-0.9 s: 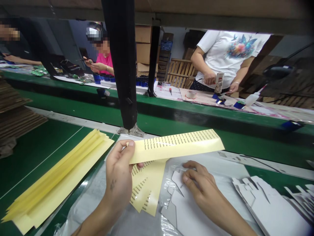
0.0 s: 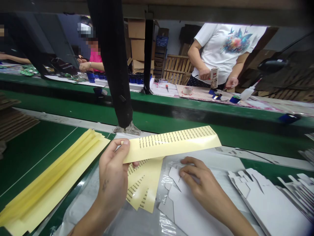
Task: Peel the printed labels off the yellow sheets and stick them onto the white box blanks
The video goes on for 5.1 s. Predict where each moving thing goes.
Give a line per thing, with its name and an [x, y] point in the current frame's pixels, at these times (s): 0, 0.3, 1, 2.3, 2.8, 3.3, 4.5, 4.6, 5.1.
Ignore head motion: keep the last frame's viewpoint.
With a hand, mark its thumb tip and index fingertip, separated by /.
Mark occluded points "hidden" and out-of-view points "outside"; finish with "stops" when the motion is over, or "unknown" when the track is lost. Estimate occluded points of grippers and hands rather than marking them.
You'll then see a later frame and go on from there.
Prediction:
yellow printed label sheet: [168, 144] [168, 145] [171, 149] stops
left hand: [131, 138]/[131, 146] [133, 138]/[132, 147] [139, 140]/[132, 147] [136, 141]/[132, 149] stops
right hand: [182, 170]/[179, 178] [183, 172]/[177, 178] [187, 172]/[180, 162] [182, 168]/[179, 174] [180, 170]/[177, 173] [180, 172]/[178, 173] [181, 170]/[178, 167] [181, 170]/[178, 166] [184, 165]/[181, 160]

